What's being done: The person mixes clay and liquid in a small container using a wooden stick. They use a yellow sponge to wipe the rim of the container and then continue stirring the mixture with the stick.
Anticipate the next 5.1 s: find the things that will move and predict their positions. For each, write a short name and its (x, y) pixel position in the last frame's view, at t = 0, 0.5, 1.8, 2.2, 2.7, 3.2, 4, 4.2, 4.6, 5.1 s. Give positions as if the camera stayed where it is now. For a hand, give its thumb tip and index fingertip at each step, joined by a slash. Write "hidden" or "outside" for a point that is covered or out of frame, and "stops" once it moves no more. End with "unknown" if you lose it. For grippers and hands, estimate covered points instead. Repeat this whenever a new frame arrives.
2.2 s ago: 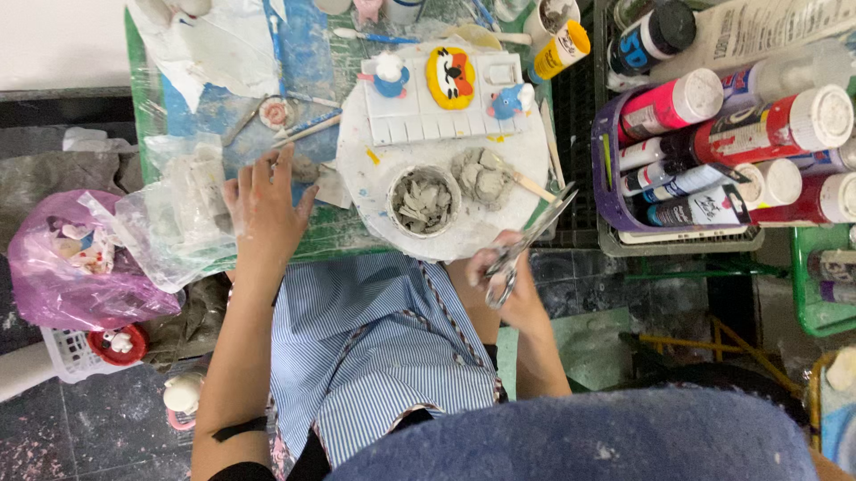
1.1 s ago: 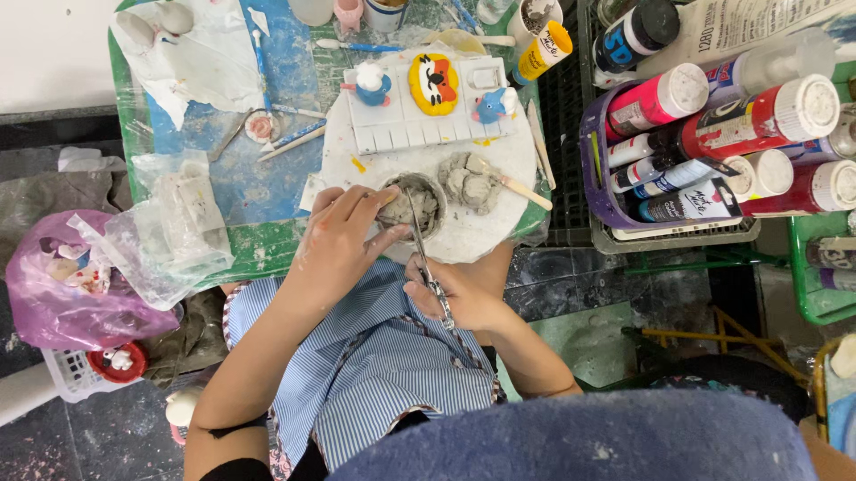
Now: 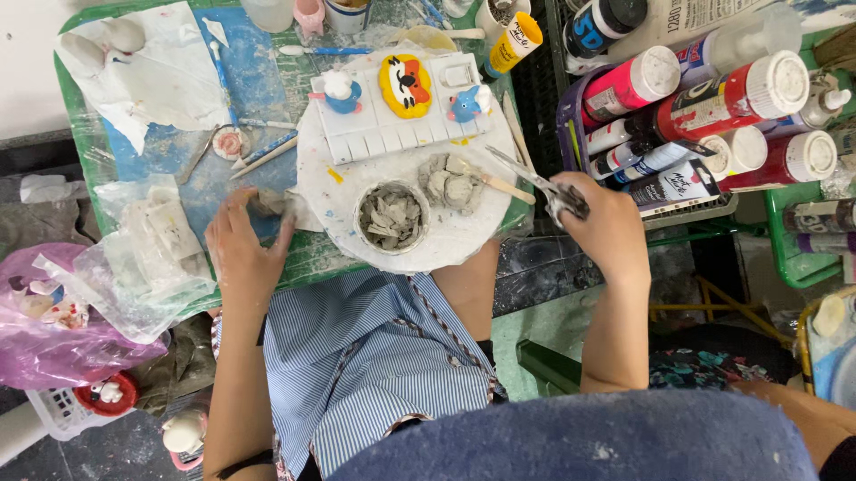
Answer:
metal scissors: (542, 183) (486, 155) (499, 160) (493, 180) stops
small gray clay lump: (272, 203) (271, 214) (273, 213) (289, 214) (297, 193) (293, 209) stops
round yellow sponge: (428, 39) (428, 39) (428, 39) (428, 39) (430, 39) outside outside outside outside outside
left hand: (289, 220)/(252, 192) (267, 245)/(277, 223) (287, 233)/(276, 214) (321, 213)/(295, 186) (310, 188)/(294, 163) (282, 213)/(267, 194) (281, 218)/(248, 196) (282, 218)/(247, 196) (280, 218)/(245, 196) (267, 216)/(243, 196)
right hand: (563, 209)/(558, 178) (518, 177)/(499, 146) (535, 175)/(539, 166) (562, 163)/(561, 154) (431, 14)/(424, 9) outside outside outside outside outside

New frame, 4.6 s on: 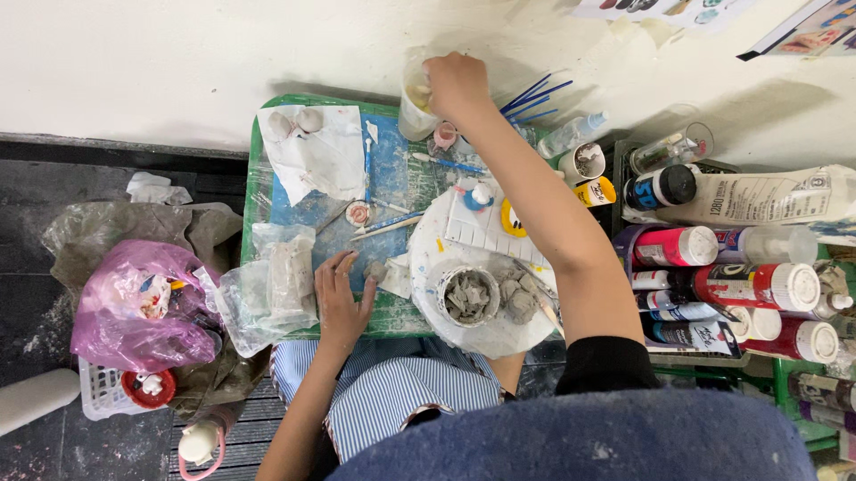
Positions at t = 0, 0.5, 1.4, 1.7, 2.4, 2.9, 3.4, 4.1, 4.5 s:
round yellow sponge: (420, 95) (423, 91) (424, 86) (432, 80) (444, 83) (440, 92) (441, 78) (454, 173) (502, 263)
small white cup of clay pieces: (469, 295) (469, 295) (469, 295) (469, 295) (469, 295) (442, 284) (402, 156) (432, 214) (473, 288)
left hand: (371, 279)/(353, 254) (361, 275)/(349, 253) (362, 277)/(350, 257) (364, 276)/(351, 257) (443, 341)/(421, 265) (458, 320)/(427, 250) (421, 183)/(362, 118) (448, 239)/(397, 166) (475, 315)/(454, 246)
right hand: (441, 93)/(434, 85) (432, 88)/(433, 80) (433, 78)/(440, 71) (451, 64)/(458, 55) (464, 61)/(449, 69) (451, 88)/(451, 72) (451, 74)/(459, 56) (474, 169)/(478, 150) (517, 258)/(518, 243)

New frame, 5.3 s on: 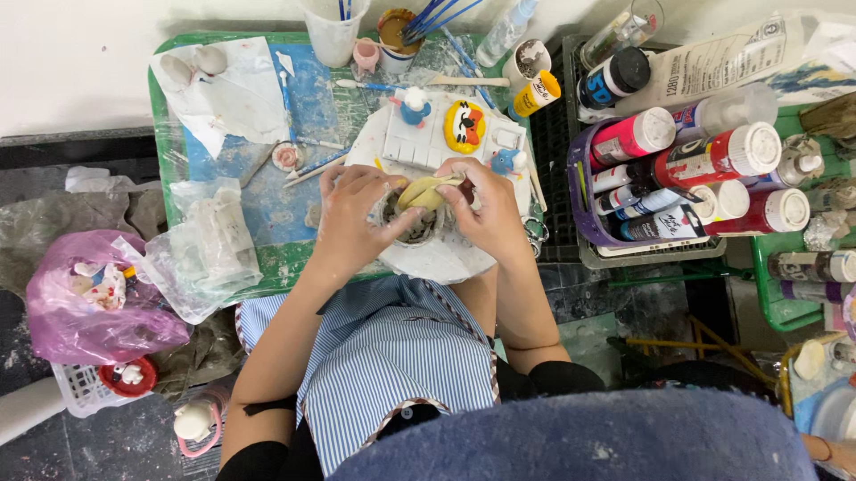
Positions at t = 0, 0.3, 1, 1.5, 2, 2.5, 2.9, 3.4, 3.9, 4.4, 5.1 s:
round yellow sponge: (427, 192) (425, 189) (421, 188) (420, 192) (412, 195) (415, 197) (414, 196) (415, 199) (414, 205) stops
left hand: (420, 216)/(404, 184) (412, 207)/(402, 188) (408, 200)/(404, 188) (405, 197)/(399, 187) (398, 196)/(396, 187) (402, 204)/(397, 185) (409, 212)/(407, 185) (401, 205)/(406, 191) (397, 210)/(401, 202) (404, 213)/(397, 198) (404, 217)/(403, 211)
right hand: (441, 187)/(444, 173) (437, 186)/(441, 173) (432, 196)/(435, 180) (430, 198)/(432, 192) (419, 217)/(420, 198) (422, 205)/(435, 188) (421, 204)/(440, 194) (421, 209)/(419, 186) (425, 207)/(420, 193) (424, 208)/(418, 192) (419, 217)/(419, 200)

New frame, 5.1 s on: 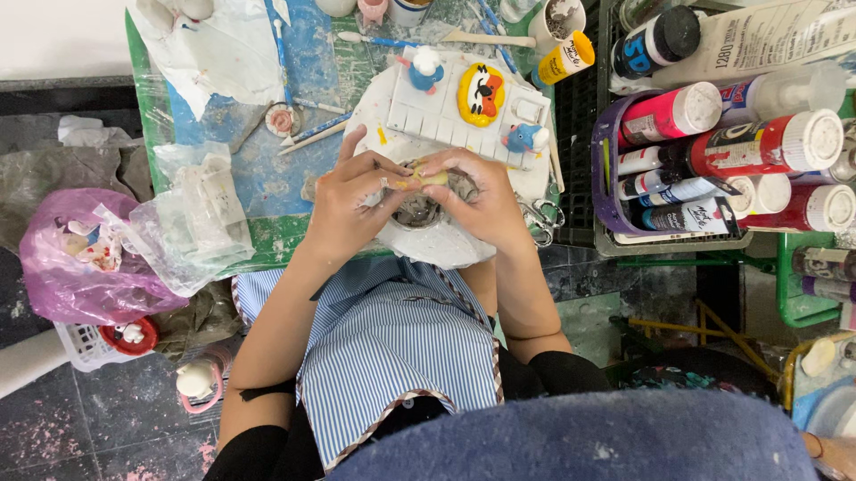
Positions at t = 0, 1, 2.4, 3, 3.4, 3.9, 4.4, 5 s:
round yellow sponge: (424, 179) (426, 178) (426, 176) (428, 186) (419, 187) (412, 174) (437, 174) (434, 160)
left hand: (412, 191)/(411, 184) (409, 202)/(412, 184) (405, 186)/(409, 183) (408, 200)/(416, 193) (404, 207)/(405, 176) (414, 192)/(402, 157) (420, 193)/(415, 149) (421, 184)/(415, 129)
right hand: (428, 190)/(429, 172) (426, 193)/(428, 173) (419, 184)/(424, 169) (434, 189)/(423, 173) (436, 192)/(430, 170) (430, 190)/(430, 161) (467, 164)/(453, 156) (469, 152)/(472, 141)

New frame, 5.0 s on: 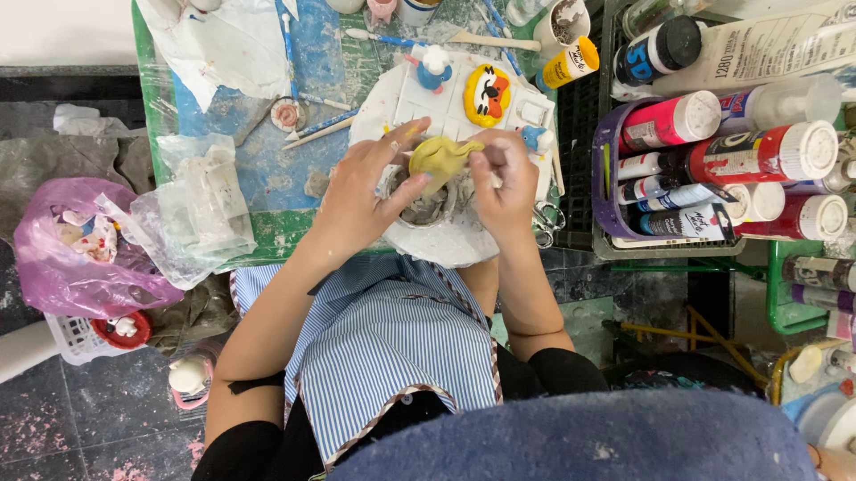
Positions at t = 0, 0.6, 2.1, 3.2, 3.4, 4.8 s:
round yellow sponge: (440, 159) (418, 171) (429, 164) (425, 175) (425, 173) (420, 180)
left hand: (427, 182)/(423, 126) (422, 171)/(419, 140) (421, 179)/(428, 160) (421, 190)/(419, 163) (420, 188)/(414, 156) (411, 194)/(406, 170)
right hand: (474, 152)/(477, 141) (443, 187)/(452, 161) (440, 168)/(438, 150) (442, 176)/(433, 157) (439, 183)/(433, 162) (433, 187)/(431, 168)

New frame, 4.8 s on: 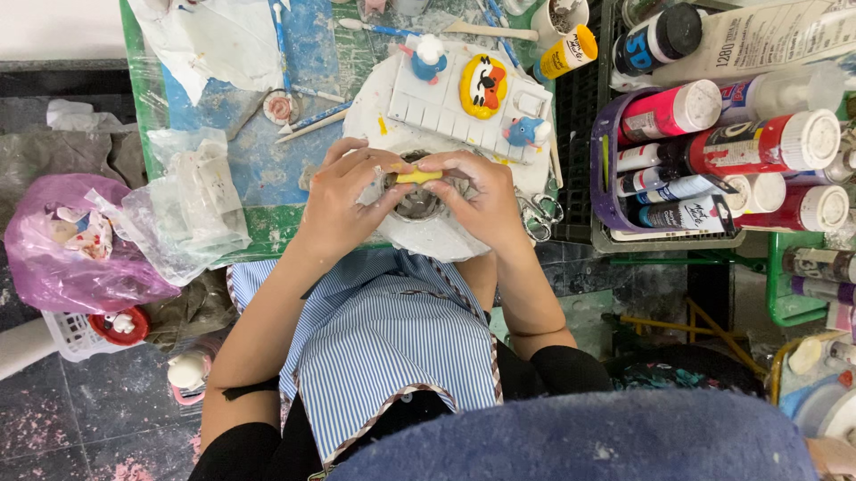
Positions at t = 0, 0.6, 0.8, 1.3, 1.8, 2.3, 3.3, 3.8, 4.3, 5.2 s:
small gray clay lump: (309, 176) (309, 176) (309, 176) (309, 176) (309, 176) (307, 178) (281, 153) stops
round yellow sponge: (419, 176) (420, 177) (420, 180) (368, 47) (354, 64) stops
left hand: (409, 191)/(404, 166) (406, 195)/(397, 167) (406, 188)/(394, 165) (277, 196)/(264, 176) (318, 209)/(305, 181) (320, 190)/(308, 163) (349, 208)/(337, 172) (365, 212)/(360, 176) (358, 209)/(357, 191) (360, 208)/(354, 186)
right hand: (432, 183)/(429, 163) (435, 198)/(443, 160) (443, 189)/(447, 166) (405, 62)/(405, 26) (358, 23)/(344, 4) (615, 212)/(625, 201) (467, 226)/(483, 207) (466, 226)/(486, 209) (482, 213)/(491, 201) (483, 201)/(485, 191)

